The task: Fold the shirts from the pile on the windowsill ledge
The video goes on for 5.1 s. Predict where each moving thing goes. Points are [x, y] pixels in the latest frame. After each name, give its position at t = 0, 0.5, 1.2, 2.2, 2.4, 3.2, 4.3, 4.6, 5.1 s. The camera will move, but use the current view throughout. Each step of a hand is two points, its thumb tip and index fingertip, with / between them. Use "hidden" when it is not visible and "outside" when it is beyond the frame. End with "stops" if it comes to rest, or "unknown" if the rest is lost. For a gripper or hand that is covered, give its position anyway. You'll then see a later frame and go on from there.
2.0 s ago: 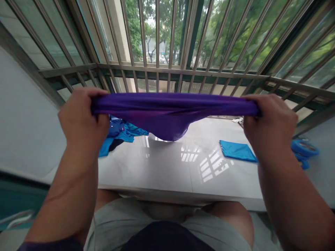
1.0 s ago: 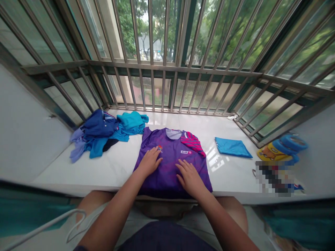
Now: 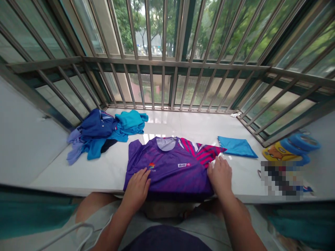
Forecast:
left hand: [148, 178]/[150, 170] [132, 149]/[130, 149] [127, 152]/[123, 149] [126, 169]/[129, 166] [131, 175]/[133, 166] [127, 168]/[131, 165] [123, 171]/[131, 170] [123, 171]/[130, 168] [132, 168]/[139, 162]
right hand: [210, 163]/[214, 157] [174, 165]/[174, 155] unknown

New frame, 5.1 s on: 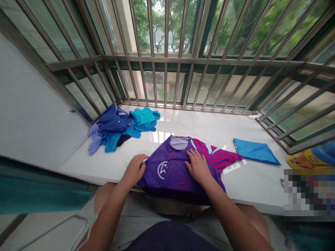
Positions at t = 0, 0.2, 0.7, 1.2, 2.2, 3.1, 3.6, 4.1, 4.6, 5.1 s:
purple sports shirt: [179, 169] [178, 169] [172, 164] stops
left hand: [145, 164]/[151, 158] [174, 163]/[176, 154] [164, 147]/[166, 139] [164, 147]/[166, 139] [168, 141]/[169, 137] [182, 140]/[184, 134] [180, 136]/[182, 131] [185, 140]/[184, 133] stops
right hand: [185, 162]/[185, 153] [182, 159]/[183, 149] [208, 150]/[211, 144] [218, 139]/[217, 139] unknown

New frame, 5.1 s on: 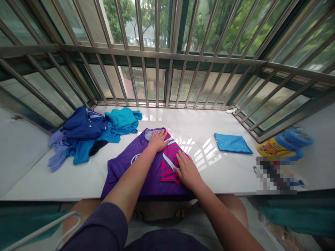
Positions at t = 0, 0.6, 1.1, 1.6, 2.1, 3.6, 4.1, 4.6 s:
purple sports shirt: [155, 167] [166, 168] [170, 170] [169, 170] [169, 170] [163, 168] [163, 167] [165, 169]
left hand: [169, 140]/[168, 132] [156, 151]/[160, 141] [124, 168]/[128, 158] [127, 165]/[132, 161] [126, 165]/[132, 162] [127, 161]/[127, 163] [127, 161]/[128, 162] [136, 181]/[139, 173]
right hand: [175, 167]/[175, 156] [191, 166]/[192, 155] [149, 180]/[147, 180] [159, 165]/[156, 163] [141, 182]/[141, 180] [152, 133]/[152, 128] [141, 141]/[142, 133] [146, 159]/[143, 150]

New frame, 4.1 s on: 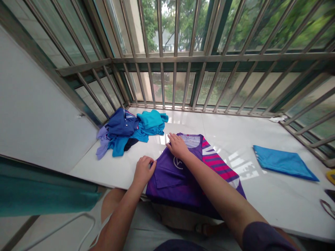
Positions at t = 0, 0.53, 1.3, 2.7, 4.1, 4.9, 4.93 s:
purple sports shirt: [188, 174] [192, 177] [192, 176] [192, 177] [188, 178] [190, 188] [189, 188]
left hand: [155, 161]/[155, 162] [163, 183]/[165, 175] [166, 160]/[167, 160] [172, 145]/[173, 145] [167, 144]/[166, 143] [161, 188]/[167, 181] [164, 188]/[168, 179]
right hand: [168, 143]/[168, 136] [173, 162]/[170, 153] [181, 173]/[177, 163] [209, 148]/[207, 148] [211, 153]/[211, 152] [206, 205]/[205, 187] [204, 203]/[204, 185]

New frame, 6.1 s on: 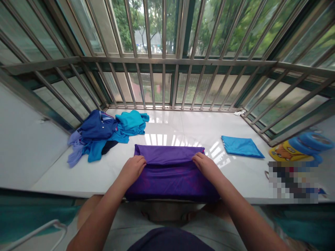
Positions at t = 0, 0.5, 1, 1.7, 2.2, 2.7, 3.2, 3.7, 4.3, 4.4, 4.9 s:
left hand: [145, 164]/[146, 165] [148, 167]/[152, 163] [143, 153]/[146, 150] [142, 146]/[141, 145] [142, 149]/[141, 146] [139, 136]/[138, 137] [131, 177]/[135, 174] [157, 164]/[157, 154] [129, 167]/[129, 165] [129, 167]/[129, 166] [140, 161]/[142, 153]
right hand: [194, 161]/[191, 161] [203, 148]/[200, 149] [203, 146]/[202, 144] [196, 146]/[196, 141] [198, 150]/[198, 146] [204, 142]/[203, 141] [213, 183]/[205, 177] [185, 168]/[187, 158] [211, 173]/[213, 177] [211, 175]/[213, 179] [202, 169]/[199, 161]

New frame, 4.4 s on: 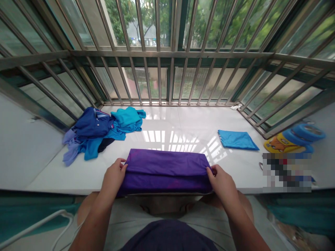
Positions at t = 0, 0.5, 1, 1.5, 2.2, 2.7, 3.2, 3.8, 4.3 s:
purple sports shirt: [166, 172] [166, 172] [166, 162] [166, 168] [168, 149] [172, 162] [174, 162] [189, 164] [174, 166]
left hand: [126, 164]/[126, 163] [138, 157]/[139, 150] [140, 144]/[137, 144] [130, 178]/[129, 176] [134, 154]/[135, 154] [133, 165]/[133, 163] [137, 162]/[134, 168] [145, 171]/[144, 175] [150, 166]/[153, 172]
right hand: [207, 169]/[209, 173] [199, 163]/[196, 156] [197, 147]/[195, 146] [204, 174]/[199, 173] [205, 149]/[202, 147] [212, 167]/[210, 163] [214, 157]/[214, 160] [224, 151]/[226, 153] [156, 168]/[153, 168]

